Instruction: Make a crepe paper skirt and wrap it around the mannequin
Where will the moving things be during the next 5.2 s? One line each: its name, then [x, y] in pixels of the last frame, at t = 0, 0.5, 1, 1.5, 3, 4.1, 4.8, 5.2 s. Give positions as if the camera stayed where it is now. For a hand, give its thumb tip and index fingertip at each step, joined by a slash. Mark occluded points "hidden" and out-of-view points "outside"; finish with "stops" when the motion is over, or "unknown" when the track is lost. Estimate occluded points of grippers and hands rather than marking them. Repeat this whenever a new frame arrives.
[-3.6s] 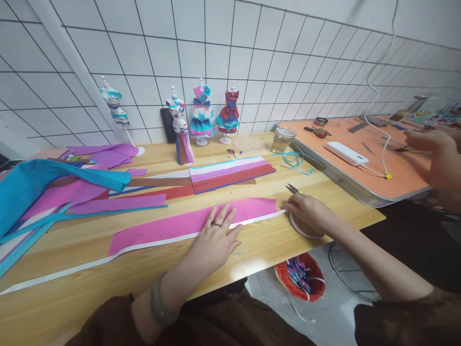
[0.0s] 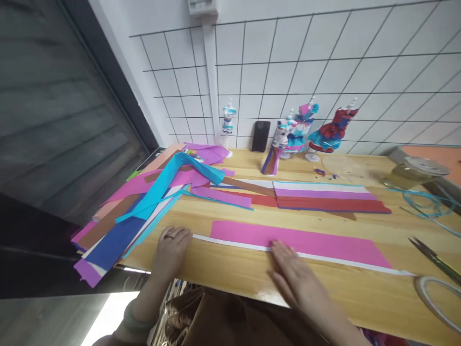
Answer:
white tape backing strip: [295, 254] [278, 251] [265, 250] [268, 253] [272, 252] [262, 249] [266, 250] [272, 253]
left hand: [186, 240]/[195, 235] [181, 240]/[190, 234] [178, 236]/[185, 232] [177, 235]/[183, 230] [180, 235]/[185, 232] [175, 236]/[182, 231] [179, 237]/[189, 230] [199, 234]/[204, 227]
right hand: [276, 274]/[273, 247] [206, 271]/[203, 243] [216, 268]/[210, 244] [223, 271]/[215, 248] [240, 261]/[232, 240] [207, 254]/[205, 239] [199, 243]/[198, 242] [200, 240]/[202, 247]

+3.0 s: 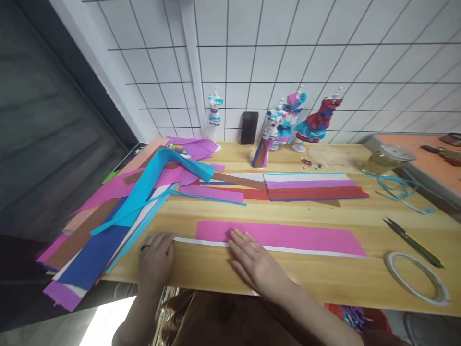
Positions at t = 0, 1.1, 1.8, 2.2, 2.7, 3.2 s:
white tape backing strip: [268, 248] [258, 245] [262, 247] [269, 251] stops
left hand: [170, 240]/[176, 236] [165, 242]/[173, 236] [169, 244]/[180, 235] [192, 238]/[197, 230] [187, 240]/[189, 235] [192, 238]/[192, 233]
right hand: [237, 262]/[228, 241] [202, 257]/[199, 241] [192, 247]/[191, 246] [193, 244]/[196, 251] [201, 241]/[212, 245] [213, 245]/[216, 251]

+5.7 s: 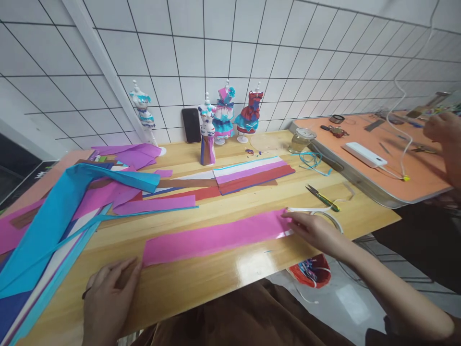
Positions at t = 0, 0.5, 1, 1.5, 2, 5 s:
white tape backing strip: [311, 210] [322, 218] [312, 223] [309, 211] [312, 203] [312, 203]
wide pink crepe paper strip: [220, 236] [221, 233] [222, 230] [220, 227] [221, 227] [222, 236]
right hand: [291, 225]/[281, 218] [333, 210]/[329, 207] [316, 229]/[310, 220] [316, 219]/[311, 207] [300, 216]/[290, 210] [173, 301]/[148, 250]

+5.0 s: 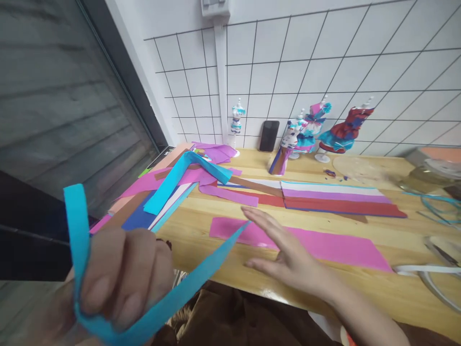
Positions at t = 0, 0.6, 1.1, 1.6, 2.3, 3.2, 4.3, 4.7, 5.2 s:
narrow turquoise crepe paper strip: hidden [245, 248] [284, 253] [321, 266] [335, 283] [329, 282] [272, 258] [301, 266] [313, 270]
right hand: [251, 259]/[245, 215] [321, 286]/[305, 263] [379, 296]/[363, 291] [309, 264]/[299, 248] [267, 256]/[261, 261] [247, 248]/[245, 256] [313, 247]/[311, 239] [404, 258]/[396, 250] [408, 277]/[391, 258]

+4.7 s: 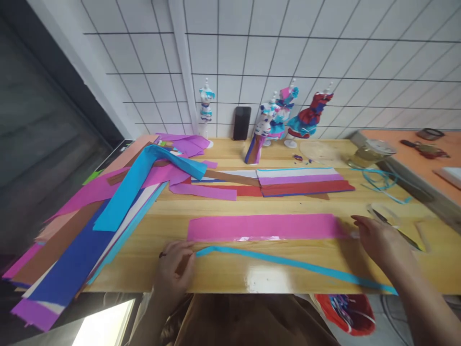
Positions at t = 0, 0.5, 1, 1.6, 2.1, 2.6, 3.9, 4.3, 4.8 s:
narrow turquoise crepe paper strip: [288, 262] [297, 262] [287, 261] [288, 262] [290, 265] [289, 265] [302, 260] [298, 254] [299, 254]
left hand: [192, 256]/[195, 258] [194, 256]/[196, 257] [194, 257]/[196, 259] [195, 255]/[197, 258] [194, 255]/[196, 258] [193, 254]/[195, 257] [189, 245]/[189, 250] stops
right hand: [359, 227]/[353, 221] [363, 242]/[350, 228] [366, 242]/[357, 233] [364, 243]/[354, 235] unknown

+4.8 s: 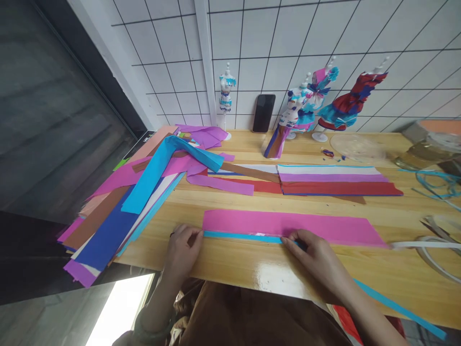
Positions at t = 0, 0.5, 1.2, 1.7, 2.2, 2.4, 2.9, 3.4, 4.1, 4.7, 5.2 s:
narrow turquoise crepe paper strip: [321, 259] [316, 259] [292, 238] [289, 237] [287, 238] [287, 238] [289, 239] [300, 244] [308, 233] [313, 242] [316, 244]
left hand: [202, 232]/[201, 238] [201, 229]/[200, 236] [202, 229]/[201, 234] [202, 229]/[201, 235] [203, 228]/[201, 234] [203, 229]/[200, 234] [234, 234]/[235, 226] [291, 269]/[287, 240] [292, 268]/[288, 239] [289, 263]/[287, 242] [298, 241]/[297, 237]
right hand: [286, 240]/[291, 249] [283, 237]/[290, 246] [286, 236]/[290, 245] [285, 235]/[289, 244] [286, 235]/[290, 245] [286, 236]/[289, 244] [289, 237]/[289, 239] [296, 250]/[289, 241] [319, 224]/[311, 222] [379, 270]/[357, 254] [388, 261]/[388, 271]

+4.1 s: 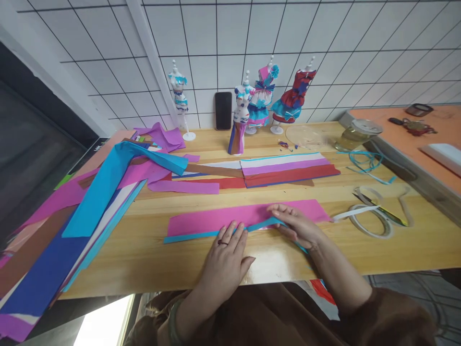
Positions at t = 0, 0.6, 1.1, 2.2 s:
narrow turquoise crepe paper strip: [265, 223] [270, 230] [274, 232] [278, 230]
left hand: [254, 259]/[250, 232] [251, 255]/[249, 234] [258, 232]/[258, 228] [267, 230]/[266, 229]
right hand: [272, 213]/[267, 212] [319, 245]/[304, 234] [327, 235]/[329, 242] [328, 229]/[328, 236]

